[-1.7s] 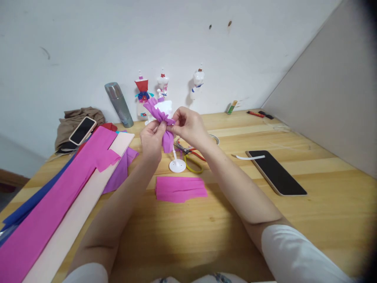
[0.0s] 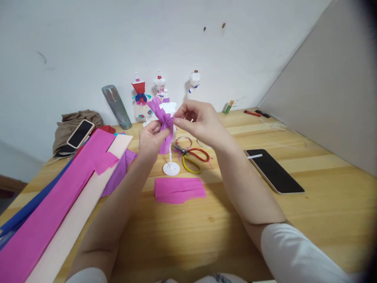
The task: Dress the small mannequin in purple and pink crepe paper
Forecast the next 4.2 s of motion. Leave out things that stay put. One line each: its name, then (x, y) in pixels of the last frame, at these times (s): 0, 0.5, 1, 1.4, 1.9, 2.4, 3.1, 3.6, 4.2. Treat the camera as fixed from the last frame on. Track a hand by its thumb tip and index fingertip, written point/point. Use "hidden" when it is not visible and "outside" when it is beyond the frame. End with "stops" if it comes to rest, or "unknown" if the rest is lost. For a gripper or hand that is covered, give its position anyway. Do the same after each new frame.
small white mannequin with purple collar: (169, 129) (169, 129) (170, 129) (169, 128) (170, 129) (171, 129) (172, 130) (183, 115) (186, 114)
gathered purple crepe paper: (164, 121) (165, 121) (165, 120) (166, 121) (166, 120) (165, 120) (165, 121) (179, 104) (182, 102)
right hand: (172, 120)/(179, 120) (173, 114)/(180, 120) (179, 120)/(174, 125) (181, 111)/(178, 104) (166, 129)/(166, 127) (165, 125)/(164, 124) (164, 125)/(162, 123) (177, 106)/(177, 109) (180, 103)/(180, 105)

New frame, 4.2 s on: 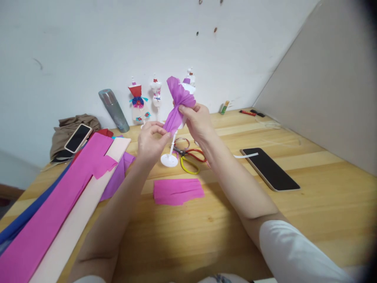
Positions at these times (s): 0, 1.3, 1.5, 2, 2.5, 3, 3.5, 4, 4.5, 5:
small white mannequin with purple collar: (181, 116) (167, 123) (166, 123) (165, 121) (165, 124) stops
gathered purple crepe paper: (178, 105) (162, 117) (161, 117) (160, 118) (159, 121) (160, 121) (158, 122) (158, 124) (158, 120) (158, 119)
left hand: (169, 133)/(165, 137) (161, 123)/(161, 122) (164, 125)/(162, 134) (167, 126)/(162, 132) (165, 127)/(163, 131) (168, 126)/(165, 128) (165, 125)/(165, 131) (166, 125)/(167, 125) (160, 127)/(164, 126) (162, 129)/(163, 134)
right hand: (175, 106)/(176, 108) (160, 122)/(160, 119) (158, 123)/(160, 122) (159, 126)/(162, 122) (160, 130)/(162, 124) stops

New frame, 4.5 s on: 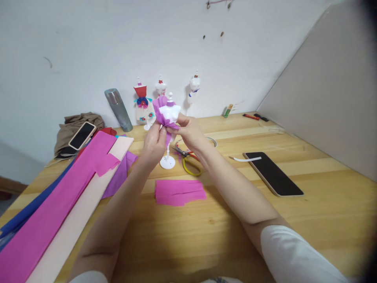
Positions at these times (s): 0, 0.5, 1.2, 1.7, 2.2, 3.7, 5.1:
small white mannequin with purple collar: (170, 125) (169, 126) (170, 127) (170, 128) (170, 128) (157, 132) (171, 137)
gathered purple crepe paper: (163, 120) (162, 119) (163, 118) (163, 118) (165, 119) (148, 118) (163, 123)
red and yellow scissors: (189, 159) (189, 159) (189, 159) (189, 159) (189, 159) (186, 157) (186, 131)
left hand: (165, 127)/(168, 126) (166, 129)/(167, 134) (168, 130)/(168, 133) (168, 130)/(169, 133) (169, 130)/(168, 134) (152, 122)/(153, 126) (169, 127)/(167, 134)
right hand: (164, 130)/(167, 126) (164, 129)/(166, 126) (165, 125)/(166, 129) (164, 125)/(165, 128) (166, 118)/(173, 130) (188, 160)/(186, 153) (174, 137)/(179, 127)

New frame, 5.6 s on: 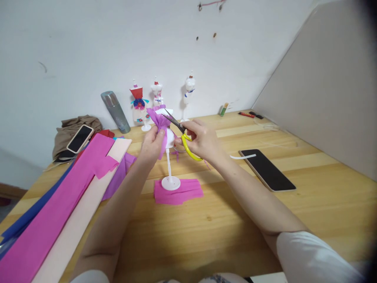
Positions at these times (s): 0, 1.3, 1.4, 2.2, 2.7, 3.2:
small white mannequin with purple collar: (167, 138) (152, 129) (153, 129) (155, 129) (151, 128) (146, 132)
gathered purple crepe paper: (160, 124) (146, 119) (147, 120) (149, 122) (145, 120) (139, 126)
red and yellow scissors: (183, 132) (184, 154) (185, 155) (185, 161) stops
left hand: (165, 129)/(164, 135) (150, 127)/(149, 131) (152, 128)/(150, 132) (152, 128)/(154, 129) (150, 128)/(150, 124) (149, 137)/(149, 129)
right hand: (172, 137)/(176, 129) (187, 155)/(184, 155) (188, 156)/(185, 156) (160, 134)/(159, 120) (149, 134)/(148, 121) (156, 138)/(154, 125)

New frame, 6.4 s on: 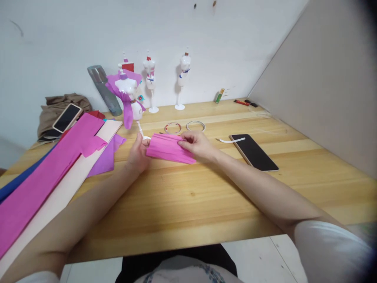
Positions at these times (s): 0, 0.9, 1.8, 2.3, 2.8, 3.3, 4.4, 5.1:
red and yellow scissors: (164, 136) (164, 136) (164, 136) (164, 136) (164, 136) (164, 136) (175, 137) (186, 148)
small pink crepe paper sheet: (170, 148) (169, 154) (167, 148) (166, 154) (167, 154) (167, 154) (165, 158) (165, 157)
right hand: (178, 143)/(183, 147) (179, 138)/(178, 136) (180, 140)/(180, 138) (181, 140)/(181, 139) (179, 140)/(182, 140) (180, 140)/(181, 139) (180, 141)/(178, 137) (186, 158)/(189, 147)

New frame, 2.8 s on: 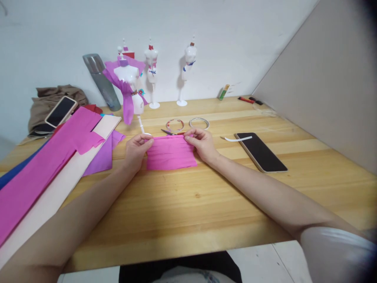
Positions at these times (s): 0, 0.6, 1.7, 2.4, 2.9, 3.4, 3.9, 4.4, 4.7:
red and yellow scissors: (171, 133) (171, 133) (181, 133) (198, 146) (199, 147) (195, 148) (194, 147) stops
right hand: (184, 138)/(186, 137) (184, 138)/(185, 136) (183, 138)/(181, 134) (191, 157)/(193, 145) (193, 157)/(188, 148) (189, 157)/(180, 149) stops

